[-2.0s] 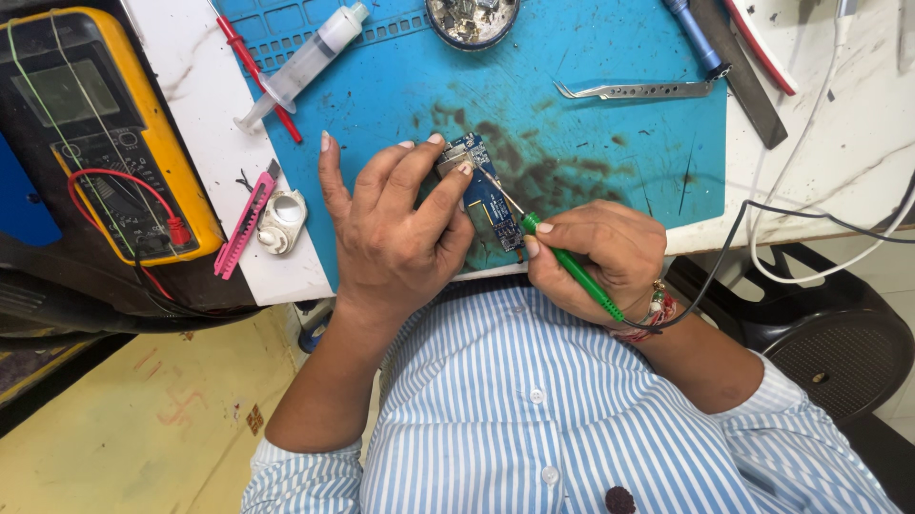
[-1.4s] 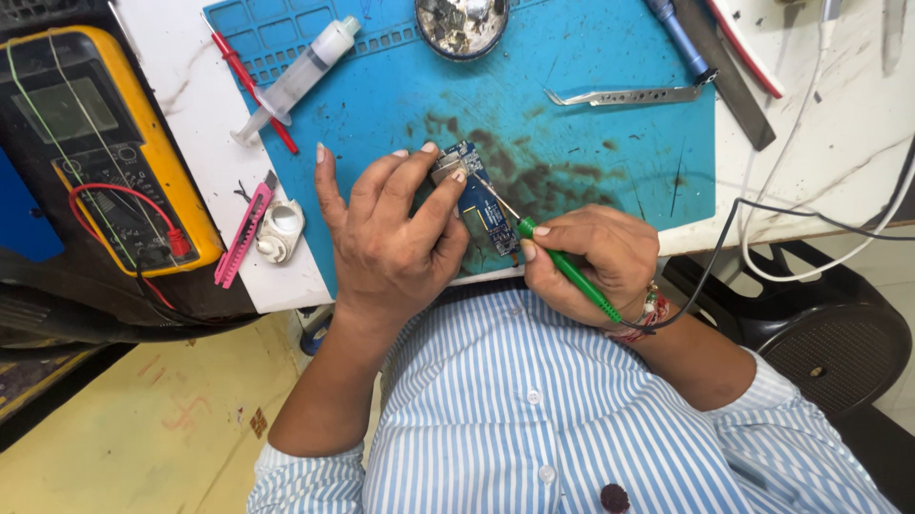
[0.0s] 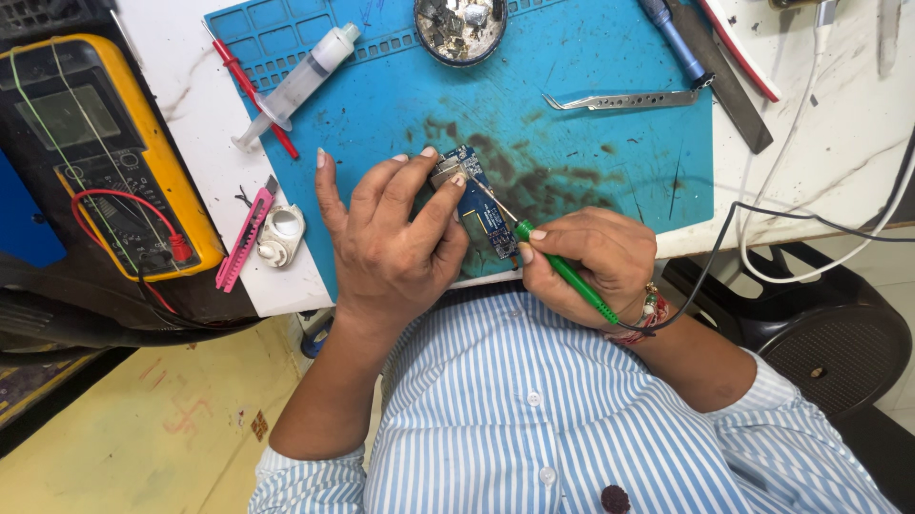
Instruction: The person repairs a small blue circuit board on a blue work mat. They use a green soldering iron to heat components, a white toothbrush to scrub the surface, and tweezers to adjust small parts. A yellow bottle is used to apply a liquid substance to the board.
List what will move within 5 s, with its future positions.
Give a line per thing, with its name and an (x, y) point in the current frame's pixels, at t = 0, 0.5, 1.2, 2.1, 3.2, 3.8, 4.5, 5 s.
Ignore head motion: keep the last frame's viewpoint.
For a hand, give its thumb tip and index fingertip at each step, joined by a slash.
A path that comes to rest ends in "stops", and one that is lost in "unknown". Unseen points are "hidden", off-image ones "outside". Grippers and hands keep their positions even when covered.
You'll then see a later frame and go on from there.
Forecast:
small blue circuit board: (478, 201) (477, 202) (478, 200) (478, 200) (479, 200) (474, 198) (470, 170) (472, 168)
green soldering iron: (550, 260) (550, 259) (553, 256) (553, 256) (551, 253) (599, 225) (612, 220) (650, 200)
left hand: (455, 212)/(456, 181) (455, 213)/(456, 180) (457, 212)/(457, 180) (455, 214)/(455, 179) (456, 212)/(456, 179) (495, 225)/(443, 154) (461, 207)/(460, 157) (452, 195)/(462, 165)
right hand: (525, 246)/(540, 237) (524, 247)/(539, 238) (523, 247)/(538, 234) (522, 244)/(538, 233) (526, 238)/(538, 226) (592, 226)/(608, 207) (599, 210)/(616, 198) (640, 186)/(638, 185)

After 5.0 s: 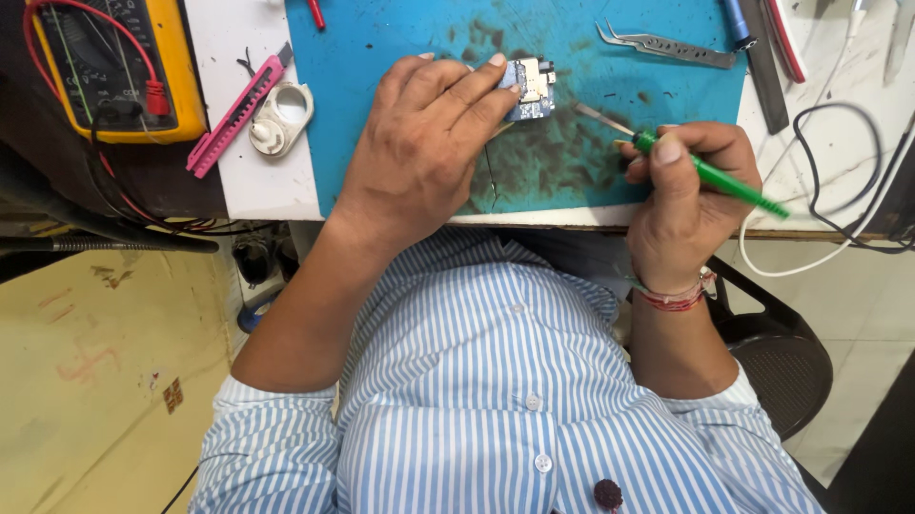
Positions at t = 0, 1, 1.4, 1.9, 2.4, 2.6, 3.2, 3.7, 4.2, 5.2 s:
small blue circuit board: (518, 90) (525, 85) (526, 85) (527, 85) (529, 86) (528, 85) (527, 87) (529, 86) (529, 86) (574, 70)
green soldering iron: (683, 158) (673, 147) (674, 147) (675, 148) (675, 150) (674, 147) (674, 149) (674, 151) (666, 148) hidden
left hand: (488, 117)/(507, 85) (491, 118)/(509, 88) (491, 121)/(510, 89) (494, 119)/(512, 89) (494, 120)/(512, 88) (494, 120)/(511, 88) (497, 119)/(512, 87) (499, 120)/(512, 92) (498, 118)/(513, 91) (553, 108)/(564, 45)
right hand: (679, 140)/(671, 145) (669, 137)/(668, 131) (664, 133)/(664, 127) (666, 133)/(666, 126) (667, 135)/(667, 131) (667, 133)/(666, 130) (664, 135)/(665, 128) (659, 137)/(661, 133) (652, 136)/(653, 134) unknown

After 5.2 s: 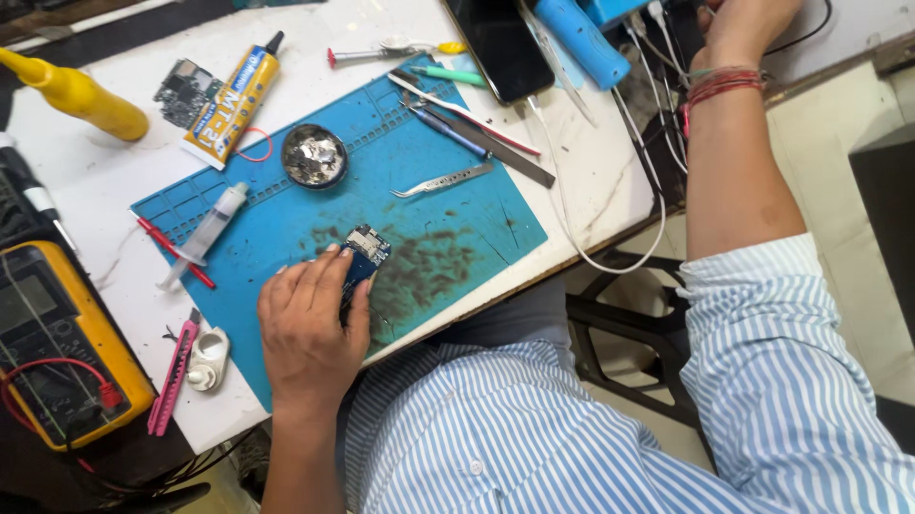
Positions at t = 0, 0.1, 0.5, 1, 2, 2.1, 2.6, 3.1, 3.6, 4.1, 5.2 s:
small blue circuit board: (362, 258) (358, 260) (335, 263) (332, 268) (321, 280) (321, 270) (330, 295) (312, 287) (316, 287) (315, 288) (340, 280)
white and red toothbrush: (465, 116) (465, 116) (465, 116) (432, 101) (410, 234) (388, 245) (461, 231) (417, 254) (413, 261) (358, 254) (406, 272)
left hand: (364, 285)/(345, 251) (359, 285)/(340, 253) (337, 294)/(317, 263) (340, 303)/(313, 261) (329, 308)/(303, 263) (330, 309)/(304, 263) (324, 318)/(321, 280) (347, 318)/(332, 295) (350, 315)/(335, 291) (352, 317)/(333, 291) (361, 323)/(321, 275)

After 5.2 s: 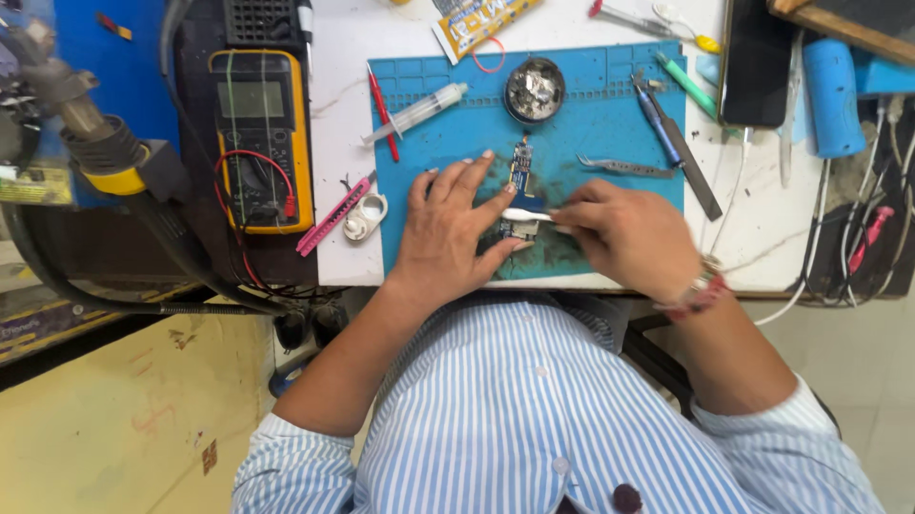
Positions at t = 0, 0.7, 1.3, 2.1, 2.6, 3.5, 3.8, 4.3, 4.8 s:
white and red toothbrush: (579, 221) (611, 187) (585, 205) (587, 182) (603, 199) (599, 193) (608, 180) (608, 168) (599, 203)
left hand: (519, 244)/(508, 189) (543, 240)/(503, 175) (522, 241)/(485, 184) (519, 245)/(478, 186) (510, 228)/(480, 188) (505, 194)/(516, 170) stops
right hand: (579, 235)/(562, 224) (601, 186)/(605, 177) (577, 216)/(564, 205) (558, 205)/(543, 199) (583, 197)/(584, 188) (561, 198)/(543, 179) (567, 195)/(543, 182) (569, 185)/(542, 171) (554, 188)/(541, 174)

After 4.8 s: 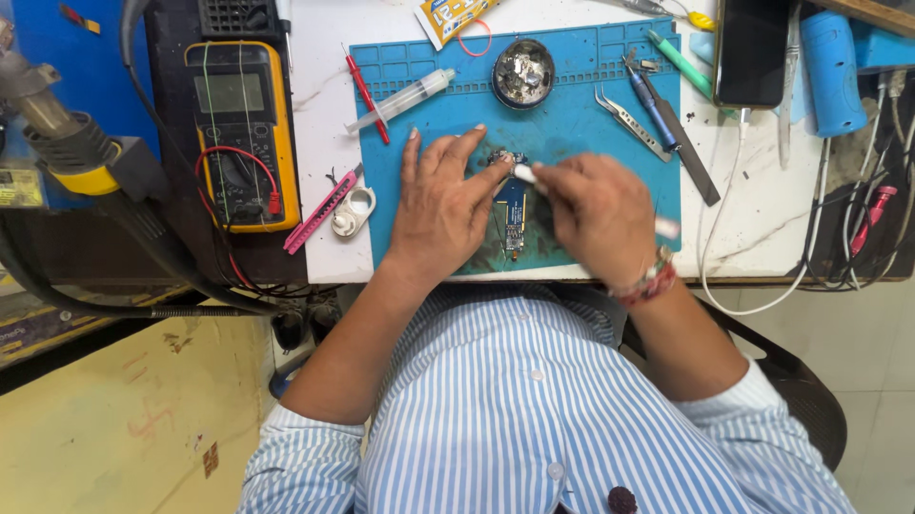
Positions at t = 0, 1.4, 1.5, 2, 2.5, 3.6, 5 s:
small blue circuit board: (512, 201) (517, 191) (515, 188) (516, 189) (519, 191) (519, 192) (534, 205)
white and red toothbrush: (595, 200) (548, 198) (545, 194) (547, 200) (551, 209) (550, 205) (706, 130)
left hand: (493, 191)/(510, 161) (505, 196)/(509, 164) (505, 195)/(509, 165) (507, 196)/(512, 166) (508, 200)/(512, 168) (509, 198)/(512, 170) (520, 215)/(528, 171)
right hand: (549, 184)/(536, 170) (536, 195)/(531, 164) (533, 196)/(528, 161) (534, 203)/(529, 166) (536, 215)/(534, 171) (537, 212)/(535, 169) (571, 205)/(563, 192)

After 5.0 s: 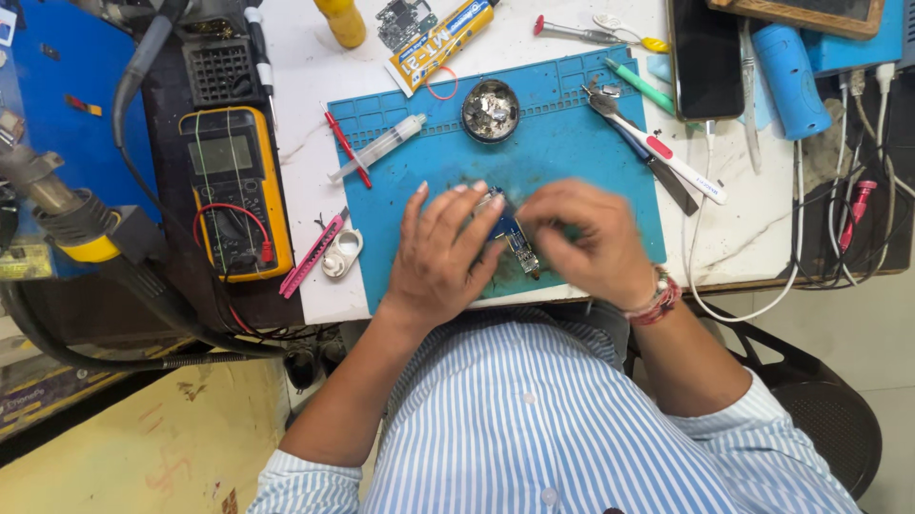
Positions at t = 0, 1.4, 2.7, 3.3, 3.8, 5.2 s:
curved metal tweezers: hidden (574, 213) (550, 224) (550, 226) (549, 223) (574, 166)
left hand: (497, 242)/(497, 201) (488, 229)/(475, 201) (488, 226)/(484, 202) (488, 227)/(484, 203) (487, 228)/(485, 203) (382, 27)/outside
right hand: (542, 229)/(531, 217) (546, 208)/(549, 185) (526, 218)/(524, 204) (526, 219)/(523, 206) (526, 217)/(524, 204) (621, 174)/(638, 145)

